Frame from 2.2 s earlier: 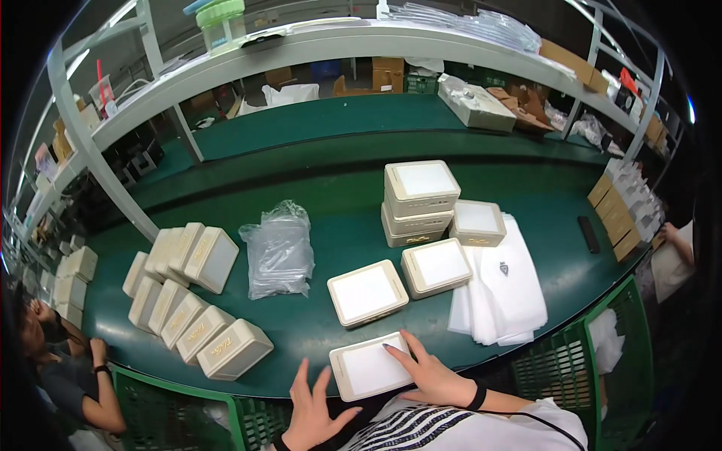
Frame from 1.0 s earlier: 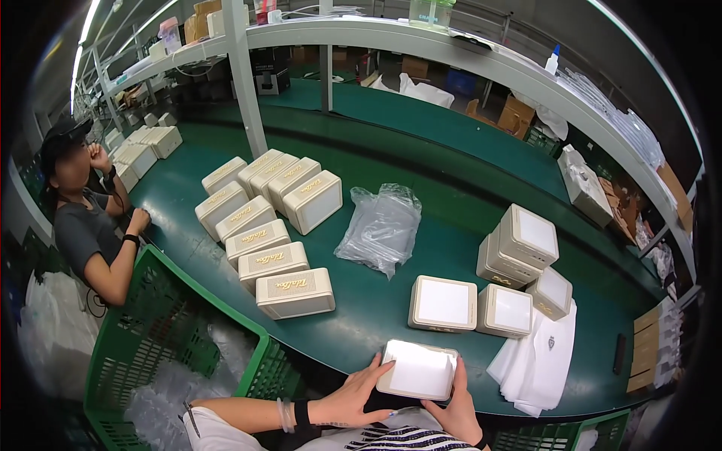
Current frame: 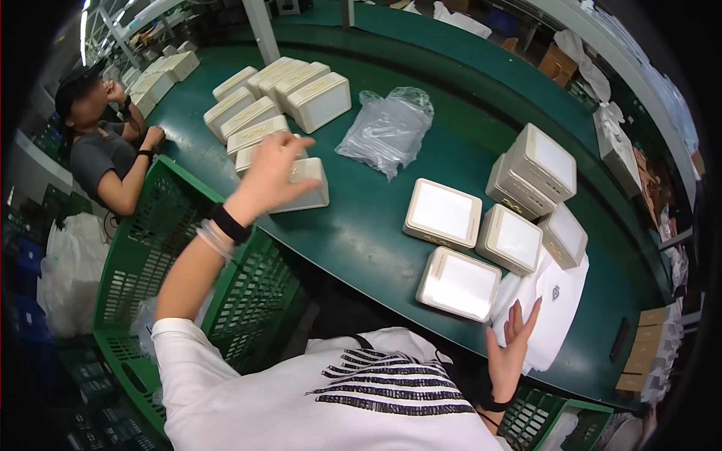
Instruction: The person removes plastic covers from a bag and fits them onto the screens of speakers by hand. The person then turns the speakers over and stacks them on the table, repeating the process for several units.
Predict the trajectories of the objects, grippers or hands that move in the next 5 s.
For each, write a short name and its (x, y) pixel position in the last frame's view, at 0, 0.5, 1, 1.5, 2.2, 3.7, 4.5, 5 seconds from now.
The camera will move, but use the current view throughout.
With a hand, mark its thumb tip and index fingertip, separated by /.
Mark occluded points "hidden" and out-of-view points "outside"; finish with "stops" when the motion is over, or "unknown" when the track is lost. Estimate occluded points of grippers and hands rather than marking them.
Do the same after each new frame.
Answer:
clear plastic bag: (388, 130) (386, 123) (403, 103) (497, 267) (416, 264) (389, 338) (384, 326) (352, 336)
clear plastic screen cover: hidden hidden (404, 103) (507, 263) (466, 246) (400, 321) (510, 282) (567, 241)
clear plastic screen cover: hidden hidden (404, 103) (507, 263) (466, 246) (388, 321) (405, 273) (378, 276)
left hand: (311, 178)/(309, 142) (409, 154)/(385, 115) (416, 128)/(391, 95) (433, 247)/(496, 288) (392, 294)/(411, 276) (374, 367)/(364, 242) (409, 256)/(413, 222) (350, 253)/(403, 253)
right hand: (490, 332)/(540, 299) (470, 336)/(520, 297) (489, 328)/(528, 294) (571, 307)/(542, 185) (531, 277)/(533, 244) (411, 364)/(425, 289) (548, 281)/(519, 239) (560, 289)/(569, 228)

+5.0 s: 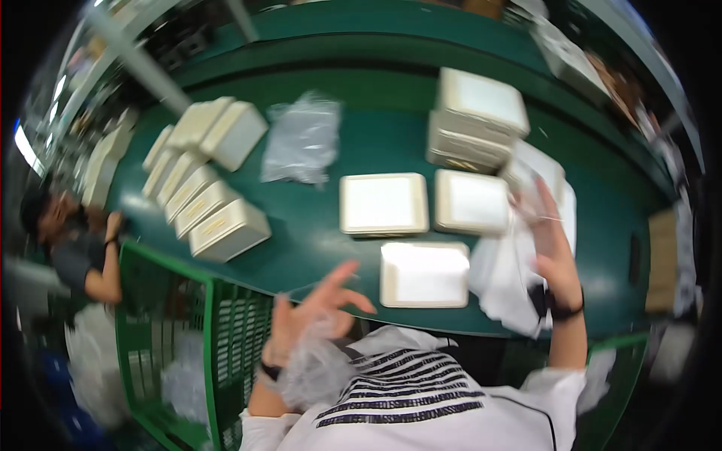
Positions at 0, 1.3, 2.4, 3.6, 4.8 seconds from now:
cream speaker with white screen: (472, 203) (472, 203) (472, 203) (471, 206) (492, 87)
clear plastic bag: (314, 366) (416, 231) (425, 252) (259, 386) (287, 362)
clear plastic screen cover: (535, 197) (485, 207) (485, 207) (470, 203) (493, 75)
clear plastic screen cover: (322, 302) hidden hidden (241, 361) (279, 328)
left hand: (276, 295)/(351, 265) (453, 247)/(437, 214) (472, 277)/(474, 246) (193, 335)/(254, 305) (219, 308)/(283, 271)
right hand: (538, 259)/(535, 179) (498, 252)/(496, 183) (513, 247)/(498, 194) (484, 244)/(466, 183) (506, 118)/(485, 56)

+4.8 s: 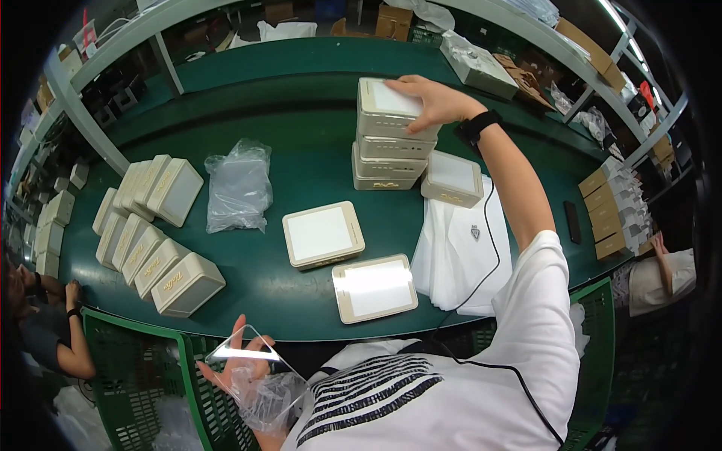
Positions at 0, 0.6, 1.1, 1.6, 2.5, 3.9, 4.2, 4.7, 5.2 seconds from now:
cream speaker with white screen: (375, 289) (375, 289) (375, 289) (375, 289) (375, 289) (301, 159) stops
cream speaker with white screen: (323, 235) (323, 235) (323, 235) (323, 235) (321, 218) (308, 188) stops
cream speaker with white screen: (187, 284) (187, 284) (187, 284) (187, 284) (187, 284) (187, 284) (183, 288) (374, 241) (352, 240)
clear plastic bag: (271, 400) (333, 391) (272, 328) (285, 296) (282, 347) (296, 399) (233, 341) (325, 371) (353, 385)
clear plastic screen cover: (253, 370) (326, 342) (342, 236) (324, 231) (320, 214) hidden hidden hidden hidden
left hand: (192, 363)/(241, 316) (252, 332)/(297, 311) (289, 299)/(265, 245) (299, 273)/(287, 214) (267, 312)/(249, 279) (273, 368)/(257, 349) (186, 322)/(164, 316) (298, 332)/(293, 314) (332, 363)/(327, 342)
right hand: (411, 131)/(386, 80) (377, 363)/(359, 340) (379, 227)/(376, 215) (364, 228)/(364, 179) (338, 239)/(297, 189) (322, 181)/(306, 127) (217, 294)/(195, 241) (395, 224)/(390, 225) (196, 272)/(190, 225)

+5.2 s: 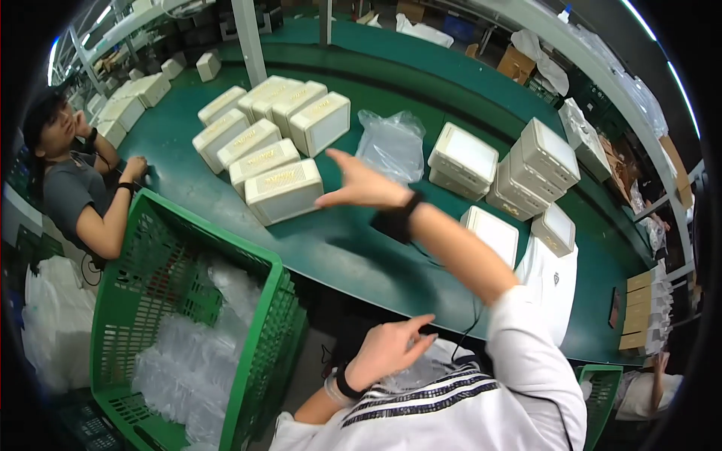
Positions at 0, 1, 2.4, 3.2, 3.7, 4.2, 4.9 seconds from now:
cream speaker with white screen: (464, 156) (464, 156) (464, 156) (464, 156) (464, 156) (458, 153) (443, 255)
cream speaker with white screen: (490, 236) (481, 237) (504, 242) stops
cream speaker with white screen: (284, 192) (410, 229) (434, 216) stops
clear plastic bag: (415, 370) (355, 274) (232, 284) stops
left hand: (423, 339)/(425, 318) (383, 259)/(410, 195) (191, 267)/(167, 254) (270, 192)/(265, 147) (276, 190)/(266, 148) (289, 182)/(269, 146) (428, 291)/(412, 230)
right hand: (323, 203)/(331, 158) (483, 262)/(485, 210) (497, 283)/(501, 235) (460, 323)/(451, 290) (457, 329)/(442, 298) (473, 182)/(474, 128) (458, 288)/(481, 241)

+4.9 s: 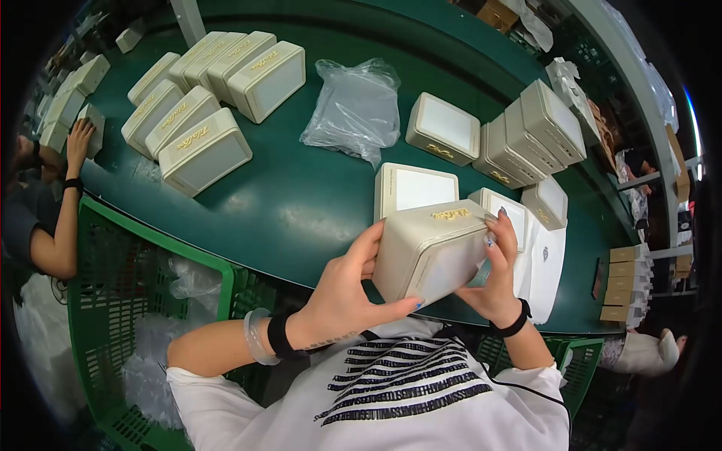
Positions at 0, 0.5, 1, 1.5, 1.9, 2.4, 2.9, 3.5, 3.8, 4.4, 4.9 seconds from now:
cream speaker with white screen: (433, 253) (435, 250) (427, 241) (401, 262) (385, 263) (394, 263) (385, 256) stops
left hand: (416, 306)/(394, 221) (400, 288)/(370, 205) (395, 297)/(367, 200) (338, 216)/(362, 203) (308, 204)/(343, 205) (338, 212)/(350, 212) (343, 199)/(360, 219) stops
right hand: (446, 279)/(482, 239) (479, 272)/(473, 220) (471, 261)/(455, 235) (429, 302)/(442, 248) (423, 276)/(437, 234) (432, 270)/(441, 239) (441, 257)/(438, 231) (435, 261)/(433, 238) unknown

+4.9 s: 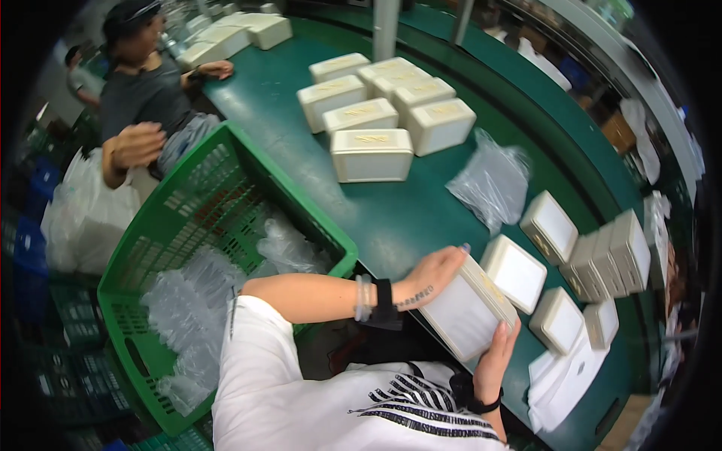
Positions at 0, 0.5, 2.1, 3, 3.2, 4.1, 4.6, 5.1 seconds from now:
cream speaker with white screen: (468, 307) (462, 306) (496, 286) (486, 307) (509, 260) (572, 224) stops
left hand: (460, 246)/(458, 264) (453, 233)/(467, 260) (466, 265)/(477, 254) (459, 309)/(480, 266) (506, 257)/(499, 239) outside/(588, 428) unknown
right hand: (500, 321)/(504, 307) (493, 316)/(509, 295) (518, 319)/(521, 291) (502, 363)/(546, 312) (544, 341)/(585, 317) (531, 347)/(554, 320) (489, 351)/(512, 315) (467, 353)/(481, 317)

